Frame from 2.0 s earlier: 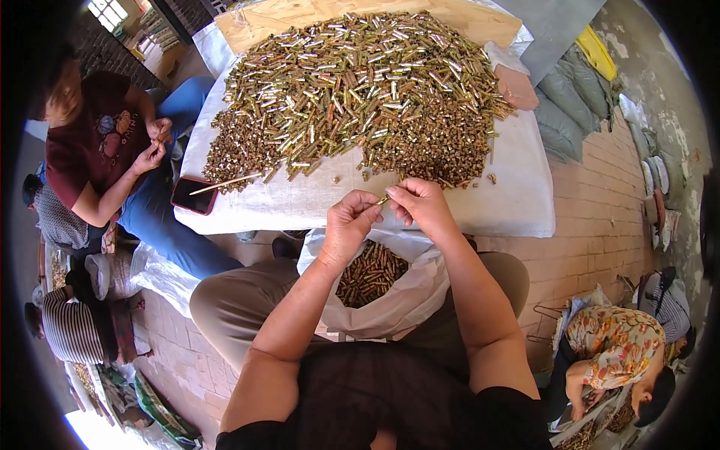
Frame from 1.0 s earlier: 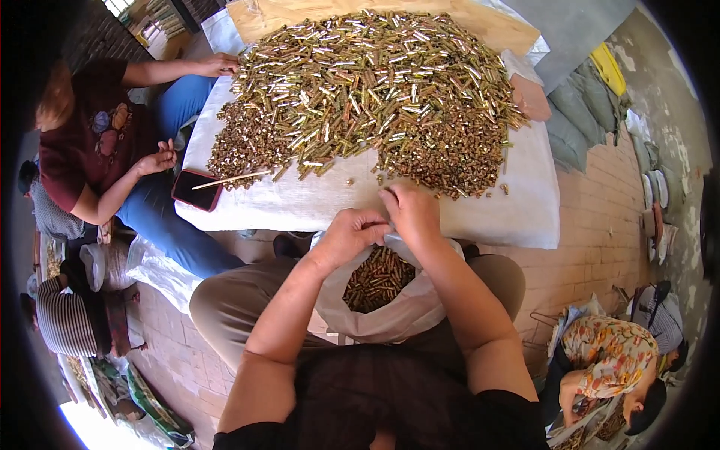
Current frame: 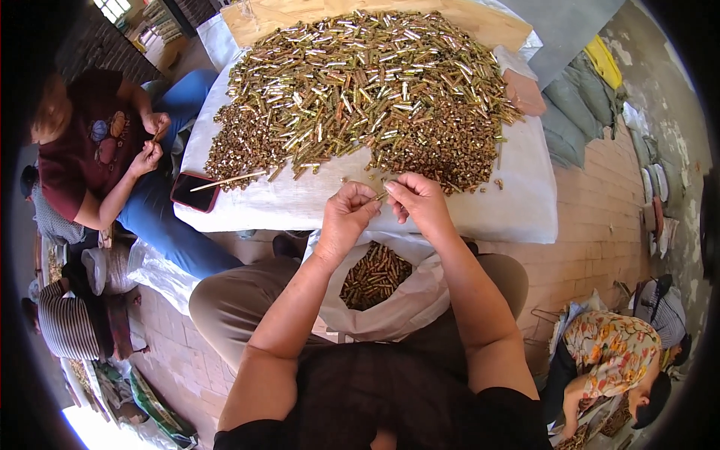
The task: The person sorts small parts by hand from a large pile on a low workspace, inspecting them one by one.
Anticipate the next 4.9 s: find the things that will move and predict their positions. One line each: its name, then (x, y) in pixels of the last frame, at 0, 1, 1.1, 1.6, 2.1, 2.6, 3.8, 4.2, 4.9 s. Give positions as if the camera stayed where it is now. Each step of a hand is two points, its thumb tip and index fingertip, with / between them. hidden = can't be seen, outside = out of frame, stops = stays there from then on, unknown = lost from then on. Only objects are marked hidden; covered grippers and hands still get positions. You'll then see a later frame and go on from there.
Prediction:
brass-colored metal sleeve: (377, 199) (390, 205) (391, 205) hidden hidden hidden hidden hidden hidden
brass-colored metal sleeve: hidden hidden hidden hidden hidden (376, 187) (389, 195) hidden hidden
left hand: (379, 204)/(373, 200) (387, 210)/(391, 210) (387, 209)/(390, 210) (381, 209)/(385, 214) (314, 170)/(314, 166) (375, 190)/(377, 182) (387, 196)/(387, 195) (366, 199)/(364, 201) (325, 187)/(323, 182)
right hand: (391, 184)/(388, 191) (393, 192)/(400, 205) (393, 193)/(401, 206) (381, 199)/(397, 208) (381, 183)/(395, 181) (397, 181)/(396, 183) (397, 185)/(404, 197) (373, 197)/(378, 197) (356, 186)/(361, 182)

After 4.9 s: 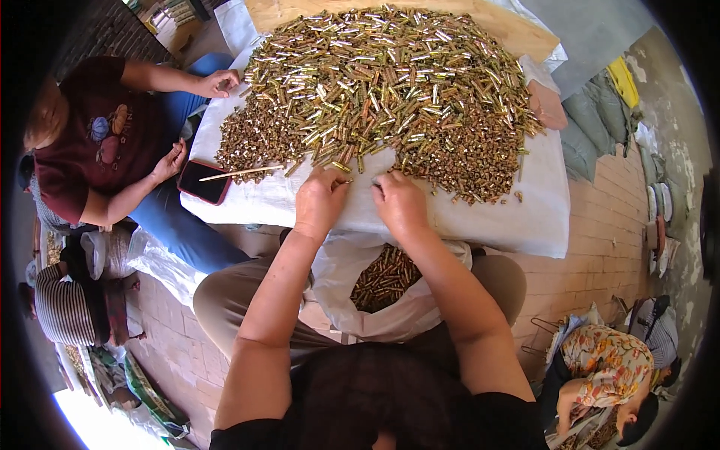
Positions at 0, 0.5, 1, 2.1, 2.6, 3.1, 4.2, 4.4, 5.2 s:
brass-colored metal sleeve: (343, 182) (408, 203) (415, 207) hidden hidden hidden hidden hidden hidden
brass-colored metal sleeve: hidden hidden hidden hidden (397, 195) (426, 204) hidden hidden hidden
left hand: (343, 185)/(341, 180) (404, 211)/(402, 207) (412, 213)/(412, 212) (364, 163)/(352, 164) (400, 198)/(401, 194) (425, 207)/(425, 206) (388, 215)/(389, 209) (346, 172)/(346, 159) (370, 190)/(366, 185)
right hand: (376, 186)/(381, 183) (419, 192)/(413, 196) (425, 198)/(425, 209) (387, 184)/(399, 181) (424, 187)/(419, 193) (437, 190)/(434, 205) (407, 185)/(410, 178) (413, 182)/(408, 170) (395, 195)/(399, 187)

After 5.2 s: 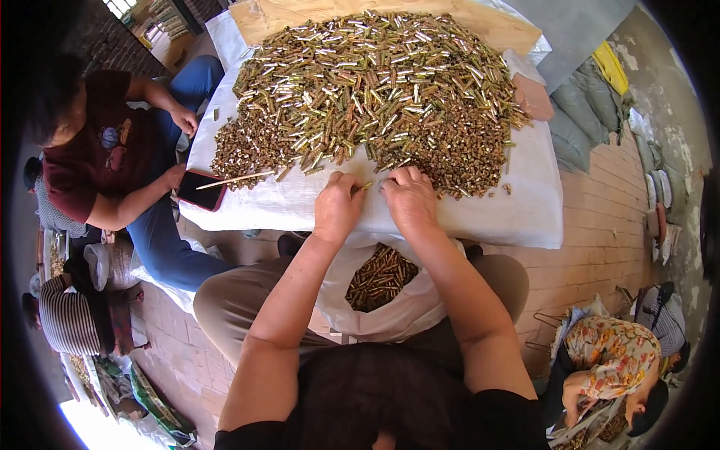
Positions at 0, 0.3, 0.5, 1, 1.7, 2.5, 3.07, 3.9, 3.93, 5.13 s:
brass-colored metal sleeve: (366, 186) (374, 197) (376, 198) (398, 195) (407, 210) hidden hidden hidden hidden hidden
brass-colored metal sleeve: hidden hidden hidden hidden hidden hidden (352, 176) (417, 205) (416, 204) hidden
left hand: (358, 191)/(355, 186) (372, 204)/(367, 200) (377, 205)/(371, 201) (399, 203)/(398, 199) (405, 213)/(409, 213) (336, 187)/(331, 181) (351, 182)/(349, 180) (413, 208)/(415, 205) (412, 208)/(415, 205) (380, 179)/(381, 171)
right hand: (384, 195)/(387, 186) (392, 193)/(392, 184) (395, 192)/(397, 186) (416, 190)/(413, 193) (412, 203)/(421, 208) (399, 194)/(409, 186) (407, 190)/(412, 189) (425, 193)/(425, 204) (424, 193)/(425, 204) (407, 192)/(414, 188)

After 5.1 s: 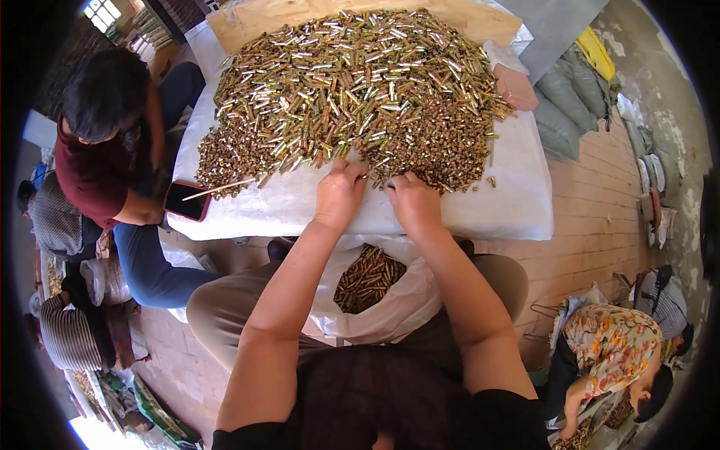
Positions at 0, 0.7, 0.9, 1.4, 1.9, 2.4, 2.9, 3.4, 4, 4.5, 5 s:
brass-colored metal sleeve: hidden (362, 198) (367, 203) (376, 205) (390, 206) (393, 211) hidden hidden hidden hidden hidden
brass-colored metal sleeve: hidden hidden hidden hidden hidden hidden hidden hidden (352, 187) (370, 203) (391, 208)
left hand: (360, 181)/(360, 172) (363, 202)/(362, 201) (368, 209)/(369, 202) (375, 210)/(374, 205) (388, 212)/(386, 208) (391, 216)/(391, 213) (372, 219)/(374, 221) (339, 187)/(339, 174) (350, 192)/(346, 180) (365, 209)/(362, 203) (387, 214)/(387, 214)
right hand: (388, 192)/(395, 187) (399, 194)/(405, 188) (403, 193)/(413, 188) (386, 198)/(387, 202) (399, 195)/(400, 203) (395, 199)/(412, 214) (373, 211)/(389, 219) (383, 188)/(391, 184) (386, 198)/(398, 194) (391, 198)/(393, 197) (397, 195)/(398, 207)

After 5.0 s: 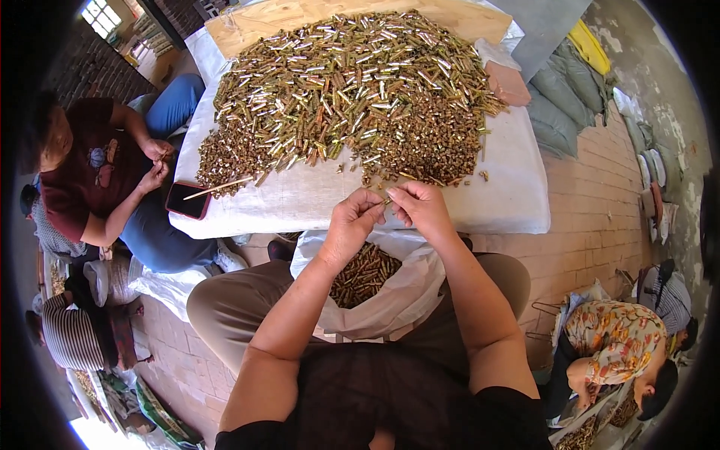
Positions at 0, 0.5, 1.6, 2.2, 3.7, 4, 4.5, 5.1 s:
brass-colored metal sleeve: hidden hidden hidden hidden hidden (372, 183) (385, 195) (381, 201)
left hand: (381, 209)/(381, 209) (379, 209)/(381, 210) (377, 198)/(375, 192) (385, 201)/(384, 198) (359, 158)/(358, 153) (368, 193)/(364, 190) (384, 202)/(385, 197) (377, 204)/(382, 203)
right hand: (391, 189)/(392, 202) (381, 202)/(393, 211) (390, 188)/(389, 191) (396, 187)/(398, 200) (382, 191)/(391, 188) (389, 179)/(389, 180) (396, 181)/(397, 194) (385, 192)/(396, 200)

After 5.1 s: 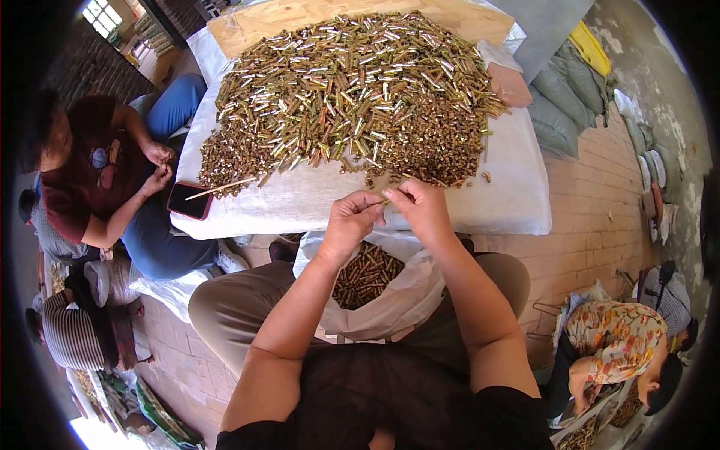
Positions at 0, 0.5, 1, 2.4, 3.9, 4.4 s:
left hand: (380, 205)/(385, 204) (368, 202)/(368, 196) (346, 176)/(347, 166) (389, 203)/(389, 199) (363, 175)/(356, 168) (389, 200)/(391, 194)
right hand: (387, 193)/(398, 201) (391, 192)/(398, 188) (383, 187)/(390, 183) (397, 186)/(403, 202) (395, 181)/(398, 177) (404, 177)/(399, 185)

